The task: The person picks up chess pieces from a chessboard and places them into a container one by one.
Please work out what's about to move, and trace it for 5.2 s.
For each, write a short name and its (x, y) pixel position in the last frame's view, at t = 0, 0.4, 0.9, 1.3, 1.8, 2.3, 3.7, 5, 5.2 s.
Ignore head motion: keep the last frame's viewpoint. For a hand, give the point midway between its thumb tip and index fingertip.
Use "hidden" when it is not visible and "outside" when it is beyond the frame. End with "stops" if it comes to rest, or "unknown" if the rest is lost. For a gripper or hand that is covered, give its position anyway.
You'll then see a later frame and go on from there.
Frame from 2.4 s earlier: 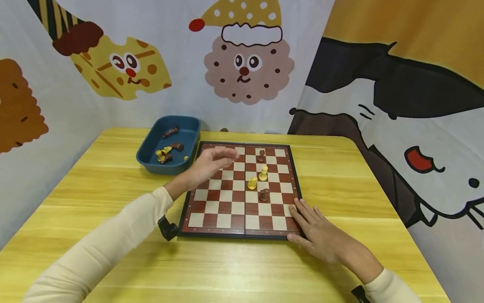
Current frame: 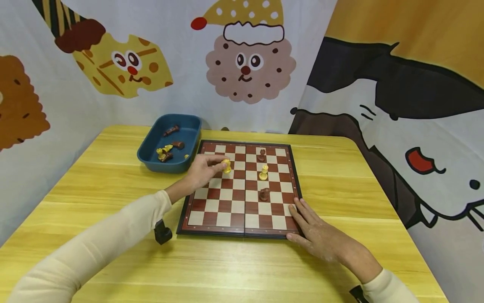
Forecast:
small cream chess piece: (227, 167) (211, 157) (188, 143) (184, 148) (178, 154) (172, 160) stops
dark brown chess knight: (264, 194) (264, 194) (264, 194) (264, 194) (264, 194) (264, 194) (264, 194) (266, 183) (259, 178)
left hand: (229, 162) (213, 152) (188, 138) (182, 135) (189, 137) (214, 154) (271, 193) (270, 183) (264, 178)

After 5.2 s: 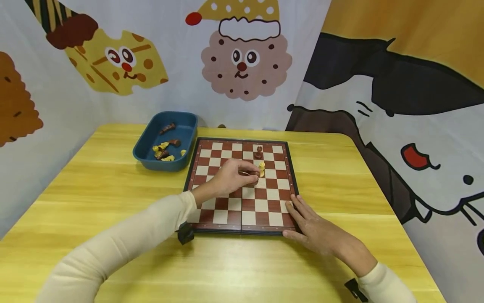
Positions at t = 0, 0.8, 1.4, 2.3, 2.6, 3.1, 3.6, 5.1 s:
dark brown chess knight: (256, 176) (218, 153) (190, 139) (170, 154) stops
left hand: (261, 176) (222, 148) (191, 133) (171, 130) (181, 131) (202, 132) (222, 132) (266, 166)

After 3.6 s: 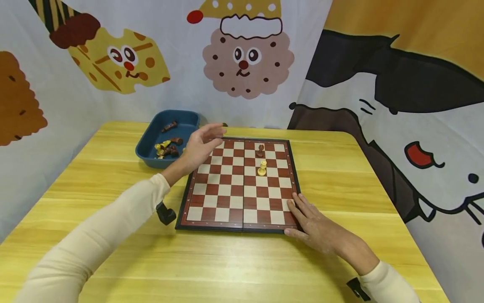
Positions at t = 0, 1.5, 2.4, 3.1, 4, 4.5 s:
tall cream chess piece: (262, 168) (264, 168) (263, 168) (260, 163) (237, 151) (210, 138)
left hand: (223, 131) (267, 165) (268, 165) (264, 160) (241, 147) (213, 133)

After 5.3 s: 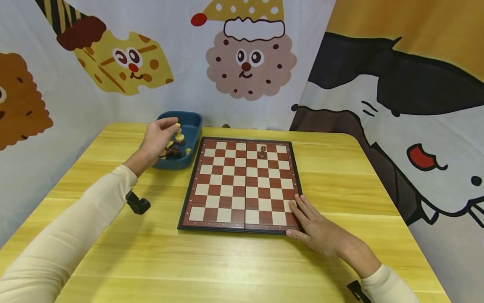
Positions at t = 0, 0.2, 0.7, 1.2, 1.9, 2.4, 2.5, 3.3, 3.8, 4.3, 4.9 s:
tall cream chess piece: (178, 132) (182, 153) stops
dark brown round-headed chess piece: (262, 152) (262, 152) (262, 152) (262, 152) (262, 152) (262, 152) (262, 152) (262, 153) (262, 153) (262, 151) (248, 142)
left hand: (178, 122) (174, 118) (192, 121) (230, 130) (245, 144) (257, 147) (261, 147) (266, 151) (267, 151) (266, 146) (253, 140)

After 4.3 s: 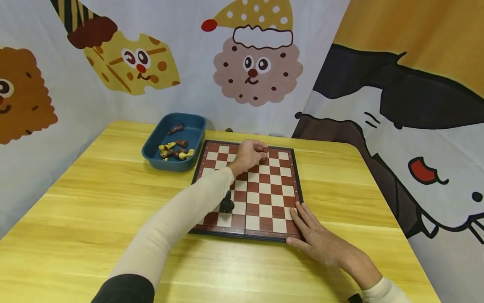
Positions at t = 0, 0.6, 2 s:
dark brown round-headed chess piece: (265, 156) (252, 146) (209, 131)
left hand: (269, 152) (257, 144) (212, 125)

